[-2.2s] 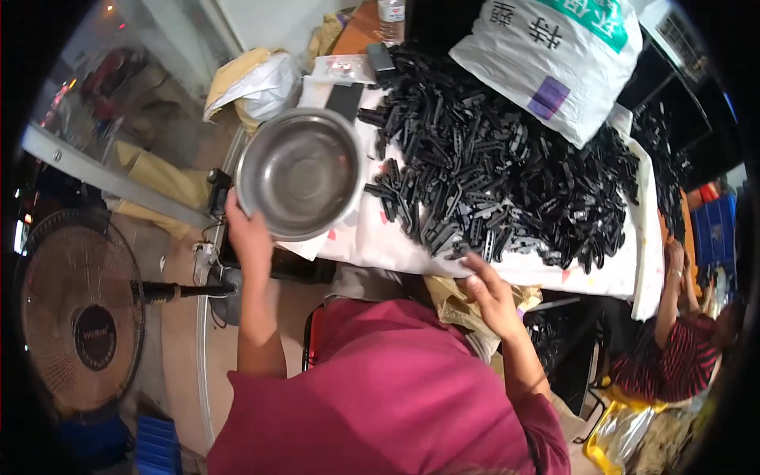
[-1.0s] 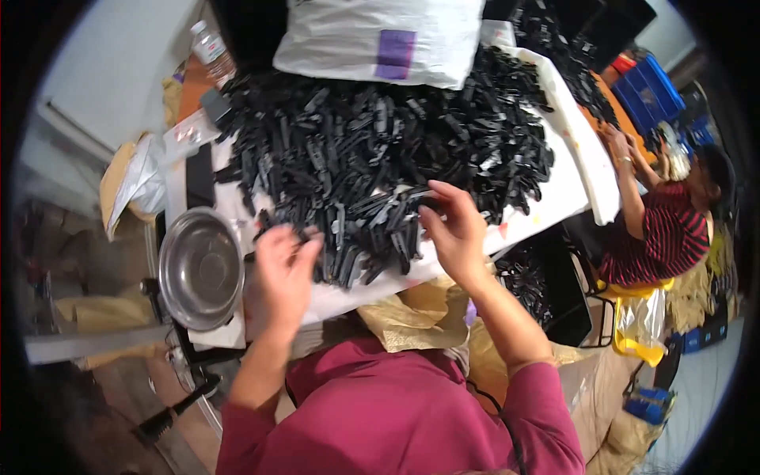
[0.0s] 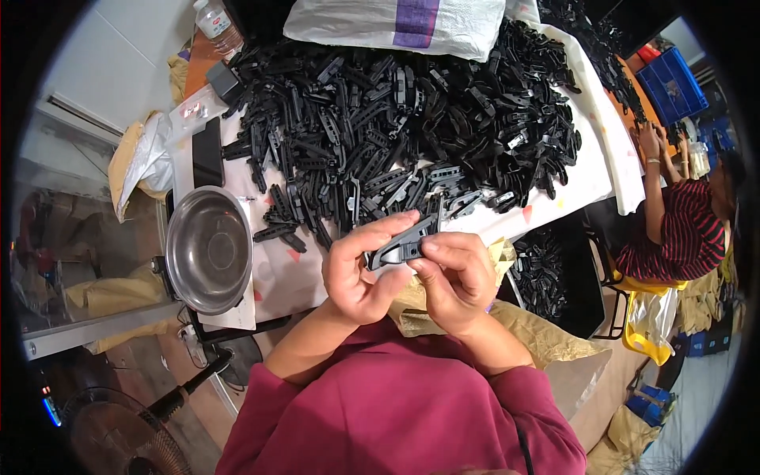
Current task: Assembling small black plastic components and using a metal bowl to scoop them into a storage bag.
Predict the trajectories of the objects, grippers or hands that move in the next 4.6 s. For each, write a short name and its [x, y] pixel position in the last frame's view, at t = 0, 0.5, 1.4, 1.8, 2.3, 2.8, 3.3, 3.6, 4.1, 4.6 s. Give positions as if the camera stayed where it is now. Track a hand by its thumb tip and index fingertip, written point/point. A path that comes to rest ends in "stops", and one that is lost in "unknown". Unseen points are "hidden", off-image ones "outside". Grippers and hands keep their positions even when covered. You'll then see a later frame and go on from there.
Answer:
long black plastic clip lever: [401, 237] [381, 231] [366, 234] hidden hidden hidden [391, 246] hidden hidden hidden
long black plastic clip lever: hidden hidden [397, 231] [416, 220] [429, 206] [425, 217] [435, 229] [408, 231] hidden hidden
black plastic clip base: hidden hidden [455, 213] [438, 225] [427, 226] [429, 233] [428, 244] [413, 249] hidden hidden
left hand: [398, 277]/[382, 232] [371, 238]/[368, 200] [396, 239]/[390, 231] [411, 219]/[412, 199] [401, 203]/[416, 202] [404, 239]/[413, 221] [435, 266]/[420, 227] [410, 261]/[406, 224] [262, 227]/[250, 216] [371, 251]/[361, 247]
right hand: [408, 260]/[428, 240] [416, 257]/[431, 225] [450, 224]/[455, 196] [441, 235]/[446, 215] [439, 242]/[440, 212] [442, 245]/[447, 221] [436, 261]/[449, 233] [421, 269]/[437, 232] [475, 174]/[466, 162] [460, 221]/[460, 211]

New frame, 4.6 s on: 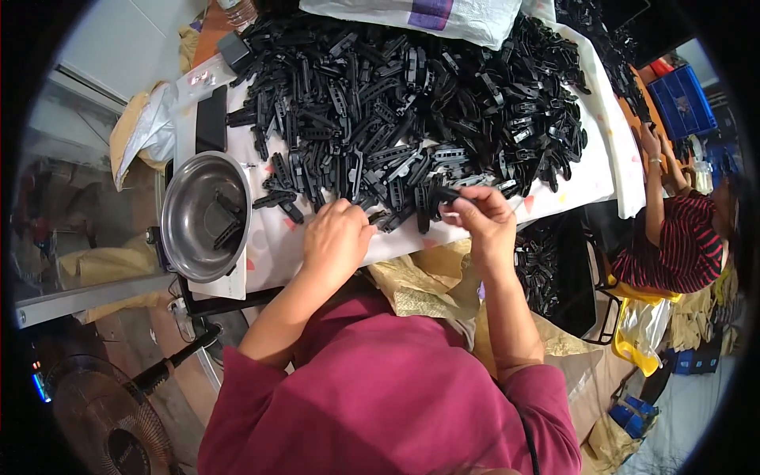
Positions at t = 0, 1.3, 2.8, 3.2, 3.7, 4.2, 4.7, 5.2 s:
long black plastic clip lever: [373, 218] [355, 207] [406, 196] hidden hidden hidden hidden hidden
black plastic clip base: [449, 196] [349, 202] [403, 200] hidden hidden hidden hidden hidden
long black plastic clip lever: hidden hidden hidden hidden [358, 226] [363, 220] [405, 219] [402, 228]
black plastic clip base: hidden hidden hidden hidden hidden [492, 188] [414, 240] [405, 242]
left hand: [369, 226]/[359, 222] [360, 207]/[359, 186] [428, 209]/[439, 193] [431, 262]/[439, 211] [316, 228]/[307, 206] [365, 230]/[361, 223] [395, 245]/[379, 218] [398, 251]/[400, 218]
right hand: [460, 202]/[461, 192] [476, 220]/[479, 202] [444, 242]/[462, 216] [436, 249]/[461, 220] [474, 215]/[470, 197] [500, 197]/[497, 183] [421, 249]/[427, 228] [406, 256]/[427, 226]

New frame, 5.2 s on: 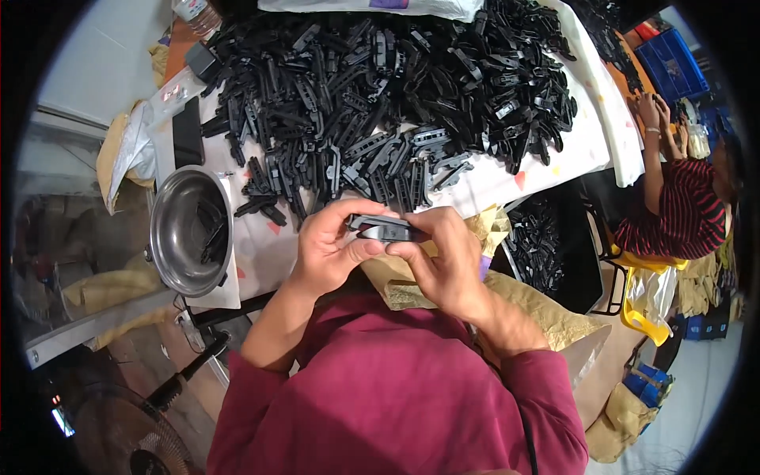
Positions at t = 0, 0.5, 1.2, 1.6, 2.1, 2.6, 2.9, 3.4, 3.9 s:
long black plastic clip lever: hidden hidden [385, 177] [376, 190] [416, 185] [414, 196] [414, 202] [188, 211] hidden
black plastic clip base: hidden hidden [439, 157] [404, 204] [414, 208] [412, 213] [412, 209] [188, 216] hidden
left hand: [380, 245]/[379, 210] [396, 200]/[392, 198] [378, 188]/[379, 179] [394, 181]/[400, 170] [396, 195]/[409, 186] [403, 228]/[409, 193] [396, 223]/[400, 189] [191, 221]/[176, 207] [379, 156]/[371, 153]
right hand: [391, 248]/[409, 215] [476, 170]/[472, 162] [453, 157]/[448, 153] [412, 218]/[398, 178] [420, 219]/[426, 194] [421, 223]/[440, 202] [412, 221]/[420, 192] [482, 136]/[478, 121] [463, 152]/[462, 126]

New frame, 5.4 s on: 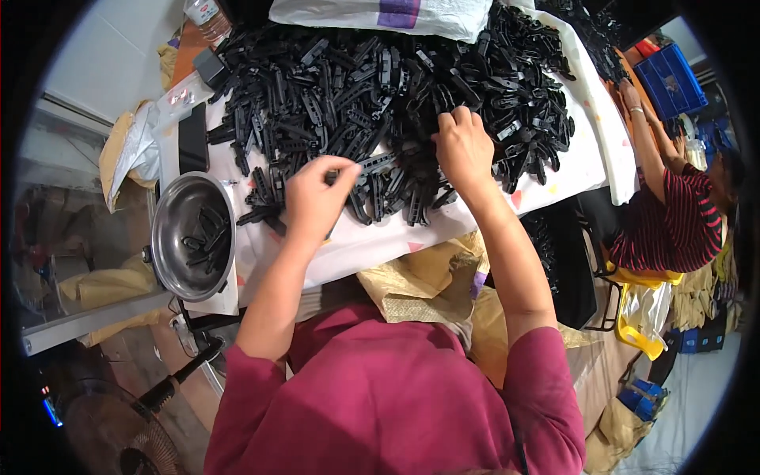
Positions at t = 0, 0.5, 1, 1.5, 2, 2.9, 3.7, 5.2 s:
black plastic clip base: [332, 177] [341, 159] hidden hidden hidden hidden hidden hidden
long black plastic clip lever: hidden [379, 150] [383, 159] [386, 187] [402, 208] hidden hidden hidden
black plastic clip base: hidden [460, 131] [425, 166] [387, 217] [398, 225] hidden hidden hidden
black plastic clip base: hidden hidden hidden hidden hidden [451, 152] [410, 223] hidden
left hand: [349, 169]/[346, 165] [371, 159]/[365, 153] [369, 152]/[375, 155] [389, 189]/[393, 186] [401, 245]/[395, 204] [342, 208]/[345, 204] [358, 200]/[387, 171] [373, 198]/[359, 199]
right hand: [440, 138]/[445, 127] [443, 133]/[452, 122] [442, 168]/[437, 148] [417, 223]/[408, 214] [424, 232]/[420, 215] [442, 159]/[456, 159] [420, 236]/[427, 213] [451, 159]/[464, 145]

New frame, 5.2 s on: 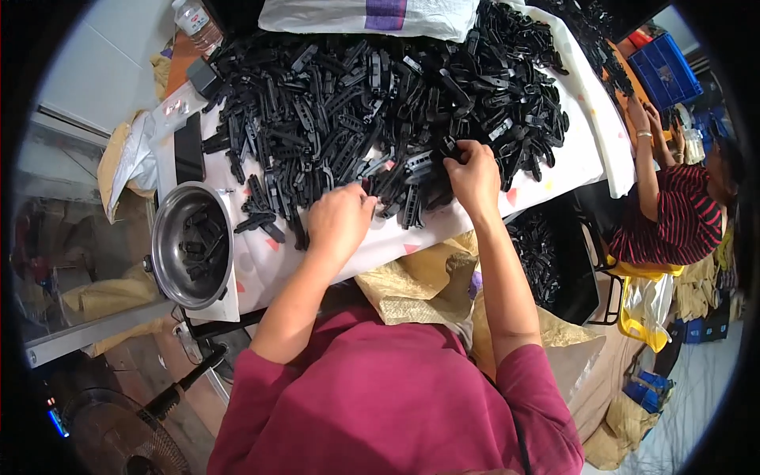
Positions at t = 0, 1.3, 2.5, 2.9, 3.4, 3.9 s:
black plastic clip base: [452, 150] [347, 198] hidden hidden hidden hidden
long black plastic clip lever: hidden hidden [374, 175] [366, 187] [332, 206] hidden
black plastic clip base: hidden [440, 148] [373, 193] [372, 202] [326, 213] hidden
left hand: [372, 201]/[358, 202] [338, 190]/[334, 172] [330, 191]/[350, 169] [355, 211]/[351, 167] [326, 185]/[324, 172] [363, 225]/[368, 220]
right hand: [449, 160]/[462, 145] [435, 150]/[446, 138] [384, 204]/[392, 181] [379, 221]/[398, 184] [426, 107]/[441, 99] [458, 174]/[456, 170]

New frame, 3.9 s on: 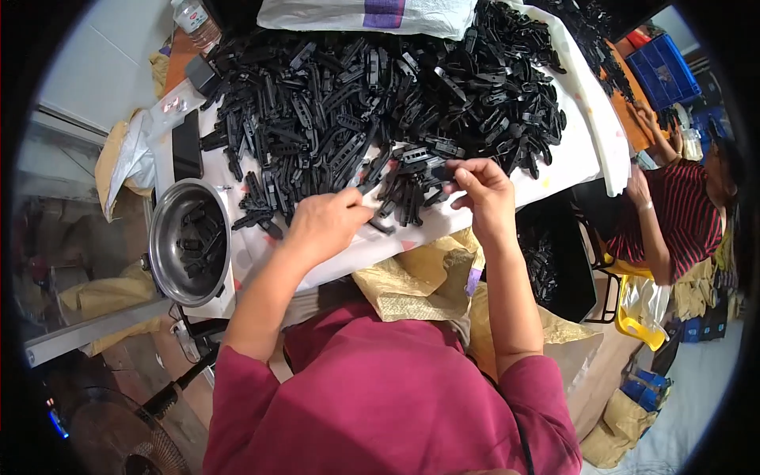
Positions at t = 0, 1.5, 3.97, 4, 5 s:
black plastic clip base: [443, 173] [379, 247] hidden hidden hidden
long black plastic clip lever: hidden hidden [380, 156] [376, 139] [372, 162]
black plastic clip base: hidden hidden [402, 147] [402, 142] [375, 172]
left hand: [360, 221]/[365, 216] [376, 236]/[375, 225] [381, 162]/[393, 149] [380, 161]/[392, 148] [363, 188]/[363, 132]
right hand: [455, 170]/[453, 166] [396, 250]/[397, 240] [408, 178]/[403, 168] [406, 177]/[402, 167] [405, 186]/[398, 173]

